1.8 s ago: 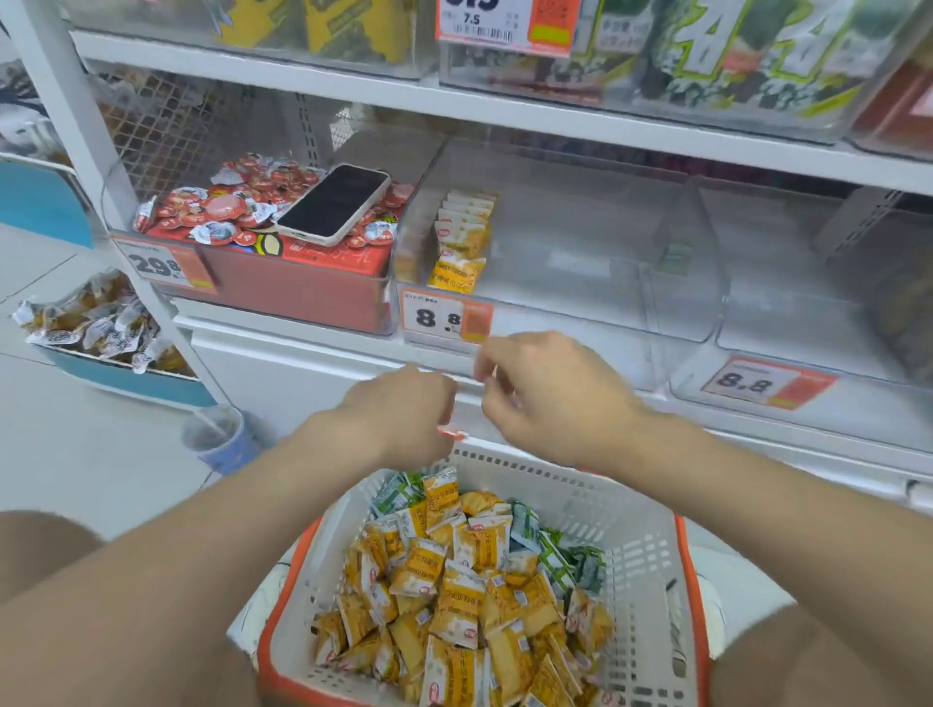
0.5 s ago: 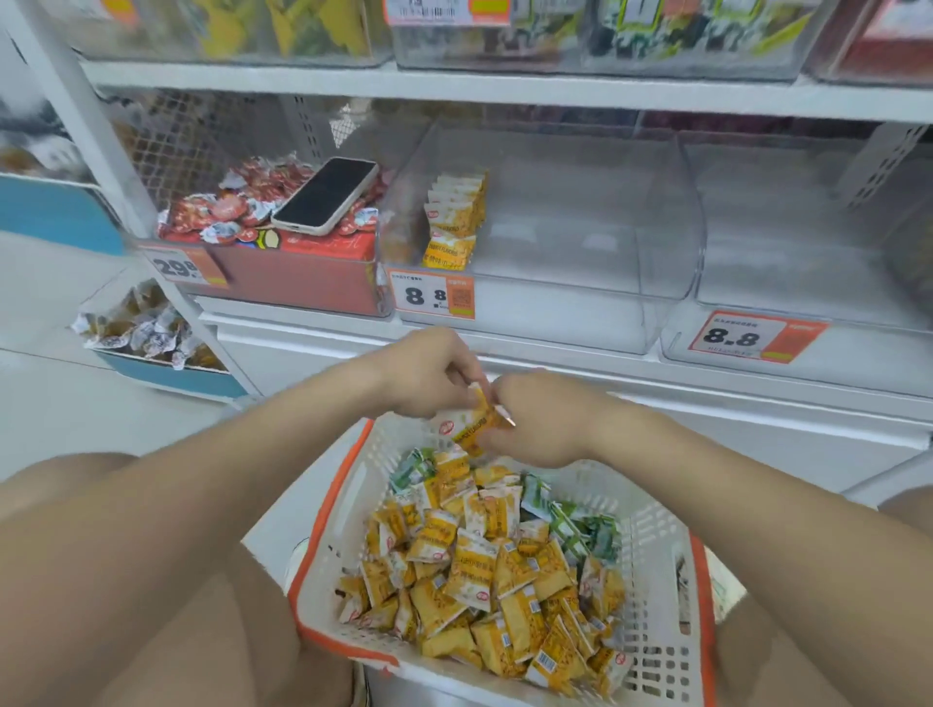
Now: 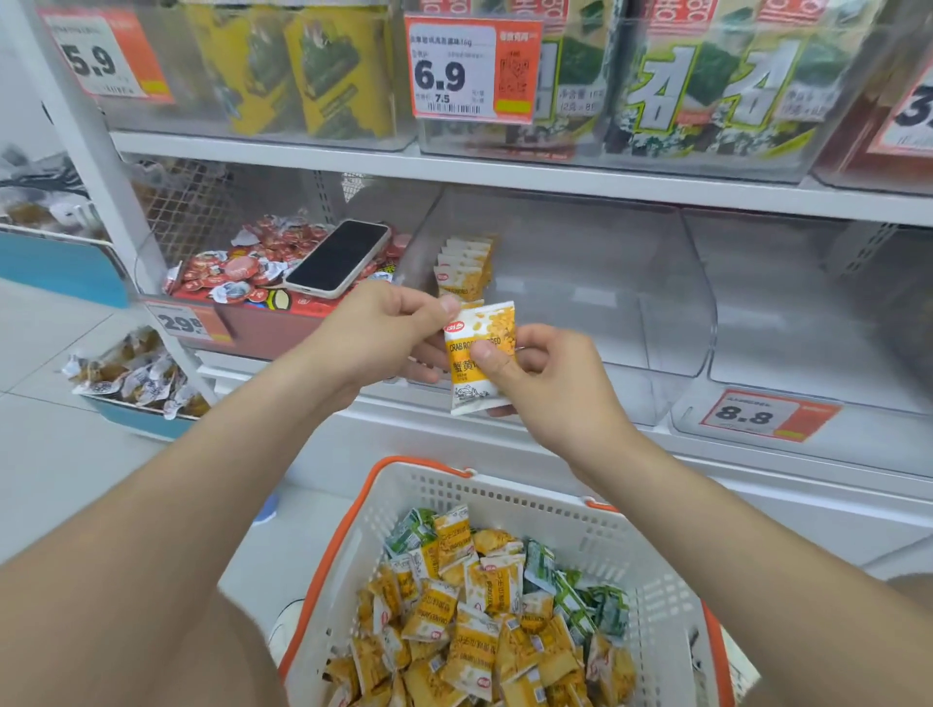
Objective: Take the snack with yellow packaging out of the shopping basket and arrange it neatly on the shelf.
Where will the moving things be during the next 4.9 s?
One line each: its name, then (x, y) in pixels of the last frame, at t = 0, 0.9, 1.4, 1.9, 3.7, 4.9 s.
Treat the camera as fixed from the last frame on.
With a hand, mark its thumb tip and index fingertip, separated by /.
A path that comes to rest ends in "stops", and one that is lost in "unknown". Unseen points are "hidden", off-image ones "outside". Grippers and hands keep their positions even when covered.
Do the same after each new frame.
yellow snack packet: (481, 357) (449, 308) (450, 299) stops
yellow snack packet: hidden hidden hidden hidden (476, 586) (503, 351)
left hand: (458, 306)/(465, 337) (402, 298)/(392, 263) (405, 294)/(393, 262) (395, 300)/(393, 265) (447, 622)/(449, 588) (499, 383)/(488, 366)
right hand: (478, 346)/(481, 347) (431, 337)/(468, 319) (437, 315)/(477, 286) (436, 322)/(466, 308) (528, 572)/(526, 577) (498, 360)/(501, 343)

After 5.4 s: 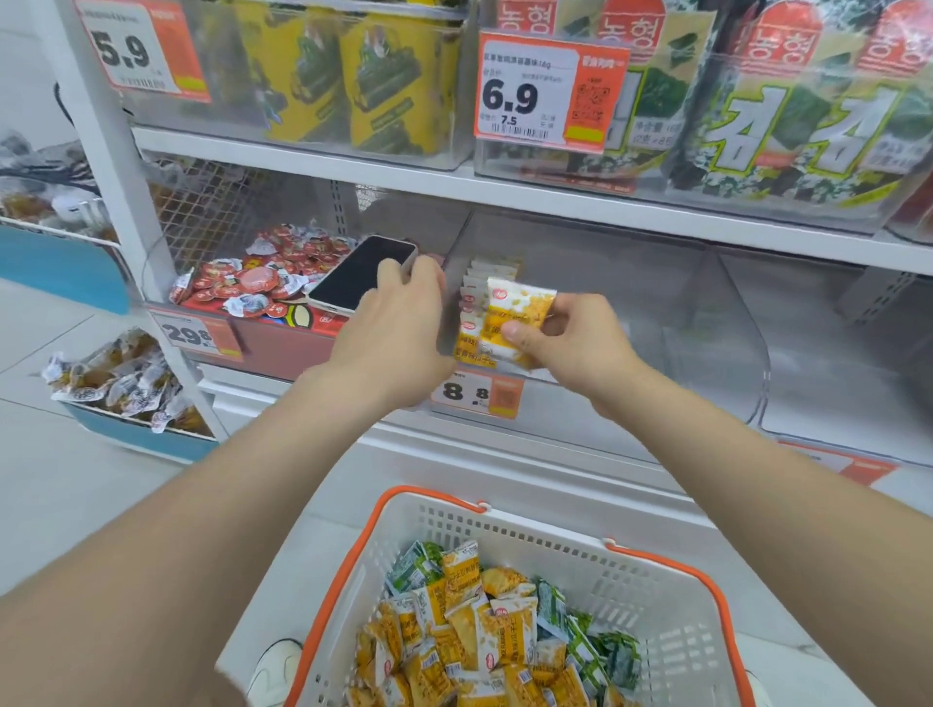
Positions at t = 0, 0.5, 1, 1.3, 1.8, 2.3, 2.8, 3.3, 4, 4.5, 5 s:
yellow snack packet: (515, 321) (481, 335) stops
yellow snack packet: hidden hidden hidden hidden hidden (472, 641) (539, 525) (557, 456) (544, 323) (471, 350) (469, 348)
left hand: (443, 359)/(438, 293) (435, 349)/(433, 300) (434, 343)/(425, 298) (488, 452)/(472, 442) (410, 657)/(422, 637) (394, 651)/(414, 645) (516, 501)/(518, 504) (526, 405)/(528, 432) (441, 339)/(451, 319) (437, 344)/(447, 328) (436, 341)/(454, 324)
right hand: (505, 332)/(512, 324) (467, 365)/(499, 343) (468, 352)/(506, 354) (517, 410)/(524, 422) (601, 633)/(604, 655) (563, 635)/(561, 655) (511, 566)/(548, 499) (548, 444)/(539, 458) (529, 342)/(542, 318) (477, 366)/(492, 361) (459, 361)/(471, 307)

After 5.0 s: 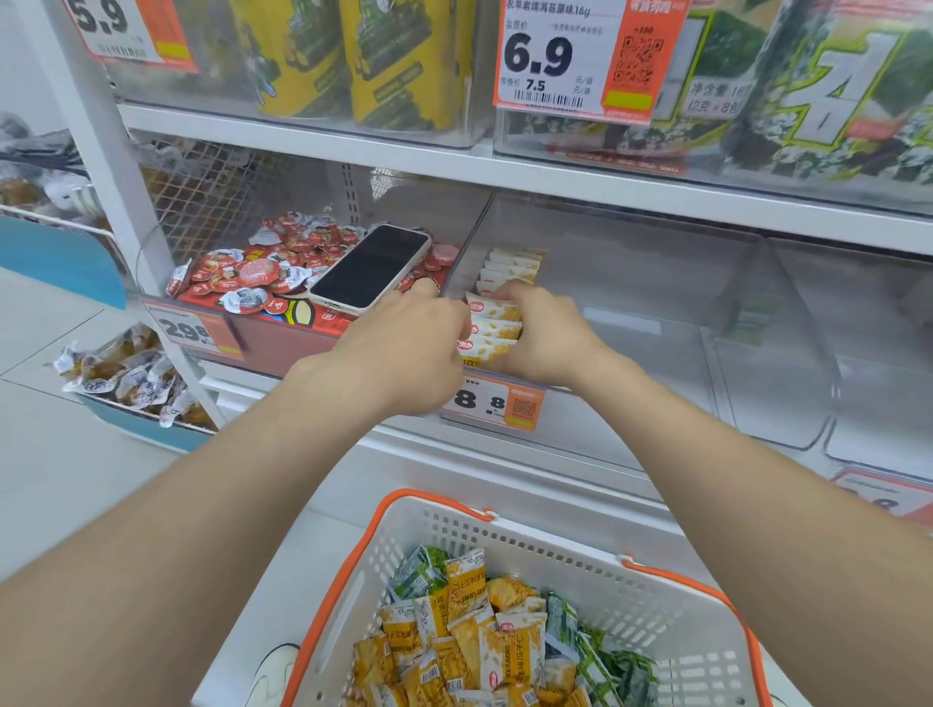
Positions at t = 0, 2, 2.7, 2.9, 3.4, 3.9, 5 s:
yellow snack packet: hidden (446, 666) (566, 421) (556, 394) (567, 323) (494, 358) (476, 361)
left hand: (447, 344)/(468, 324) (409, 667)/(408, 665) (544, 389)/(546, 413) (559, 404)/(570, 395) (551, 343)/(524, 327) (473, 342)/(479, 323) (453, 322)/(469, 325)
right hand: (473, 365)/(488, 304) (515, 689)/(503, 670) (574, 435)/(575, 422) (563, 394)/(563, 366) (574, 334)/(570, 331) (502, 369)/(502, 370) (485, 385)/(491, 360)

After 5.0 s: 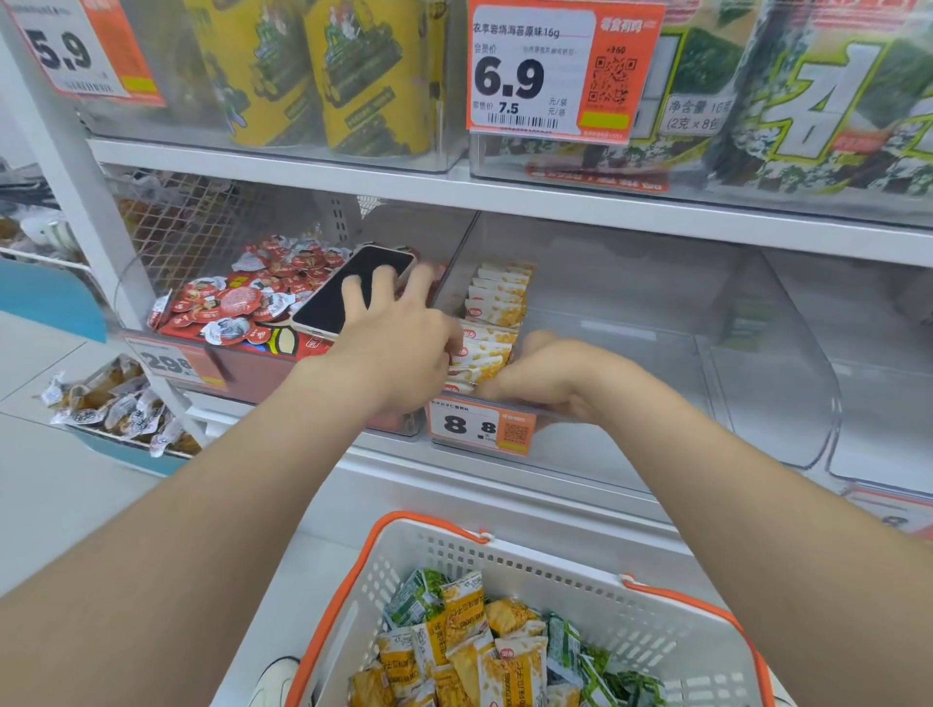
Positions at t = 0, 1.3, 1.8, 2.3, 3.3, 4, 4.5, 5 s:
yellow snack packet: hidden hidden hidden (531, 699) (623, 417) (556, 306) (548, 293) (546, 292)
left hand: (439, 345)/(457, 347) (538, 441)/(536, 426) unknown
right hand: (475, 408)/(481, 381) (549, 543)/(571, 557) unknown

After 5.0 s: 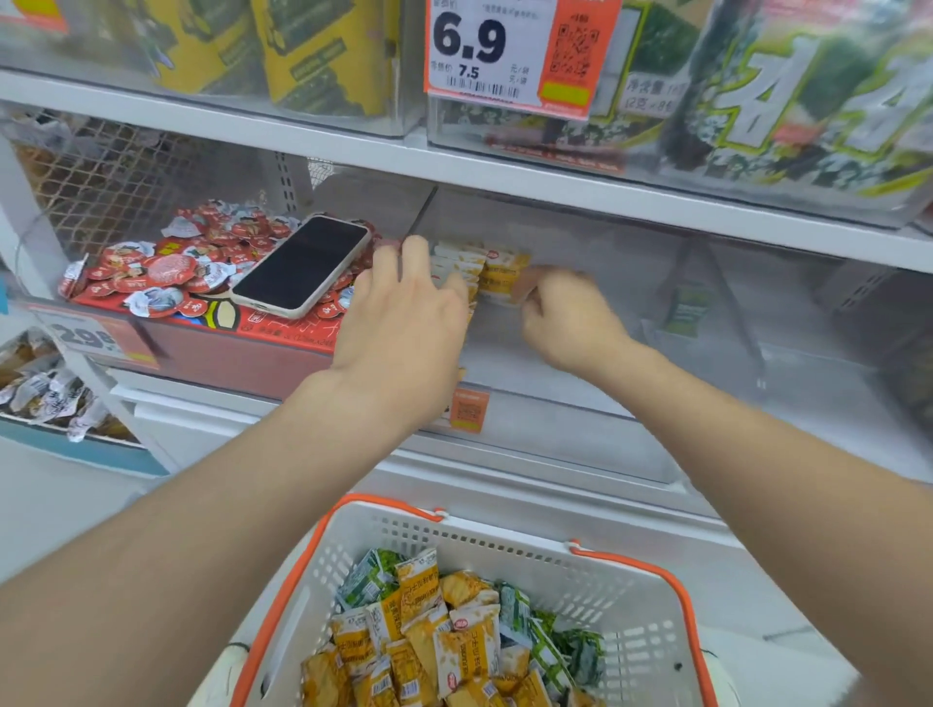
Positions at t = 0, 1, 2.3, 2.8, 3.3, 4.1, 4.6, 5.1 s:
yellow snack packet: hidden hidden (564, 396) (535, 315) (507, 278) (510, 286) stops
left hand: (427, 335)/(444, 296) (409, 592)/(434, 598) (565, 441)/(513, 397) (441, 325)/(430, 291) (443, 323)/(434, 310) (450, 330)/(444, 318) (462, 617)/(454, 628) (460, 661)/(458, 669)
right hand: (534, 304)/(521, 299) (543, 588)/(554, 610) (564, 403)/(556, 390) (525, 314)/(547, 319) (503, 281)/(538, 263) (539, 316)/(510, 319) (548, 608)/(564, 617) (537, 578)/(551, 595)

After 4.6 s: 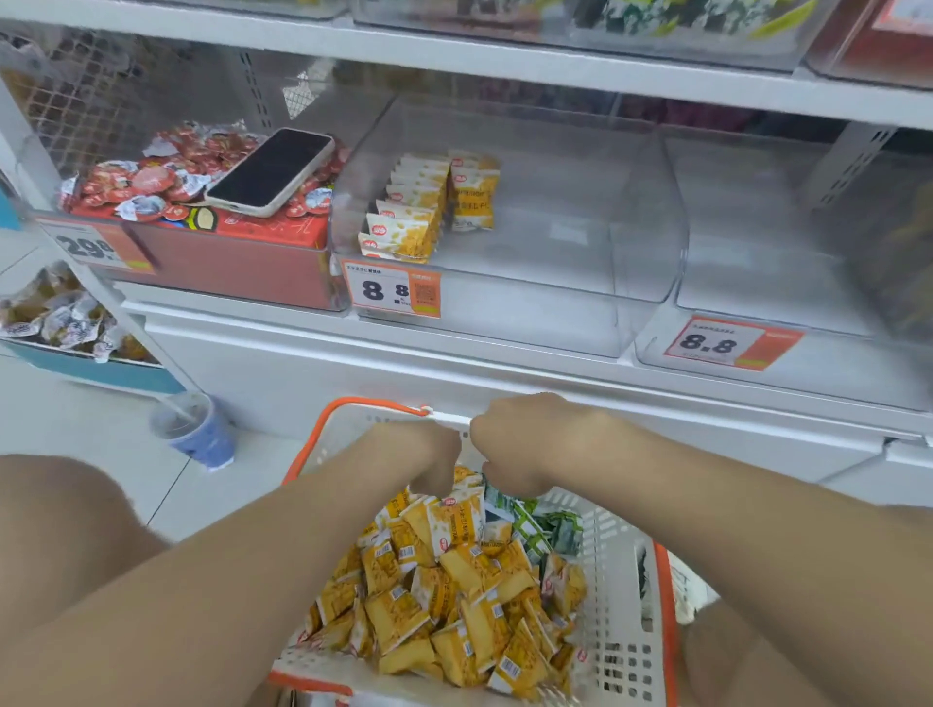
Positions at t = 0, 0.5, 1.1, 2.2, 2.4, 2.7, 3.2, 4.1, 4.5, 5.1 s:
yellow snack packet: hidden (471, 515) (480, 397) (476, 198) (474, 209) (470, 204) (467, 192) (477, 208) stops
left hand: (434, 476)/(424, 479) (442, 525)/(438, 527) (470, 367)/(471, 371) (426, 239)/(412, 231) (419, 240)/(404, 255) (414, 241)/(407, 260) (418, 237)/(406, 242) (440, 488)/(439, 493) (434, 499)/(440, 501) (477, 451)/(468, 461)
right hand: (497, 453)/(508, 457) (489, 432)/(496, 439) (491, 408)/(505, 407) (474, 210)/(495, 223) (471, 218)/(491, 220) (465, 216)/(489, 205) (453, 217)/(481, 212) (518, 474)/(527, 475) (490, 449)/(492, 446) (521, 416)/(525, 416)

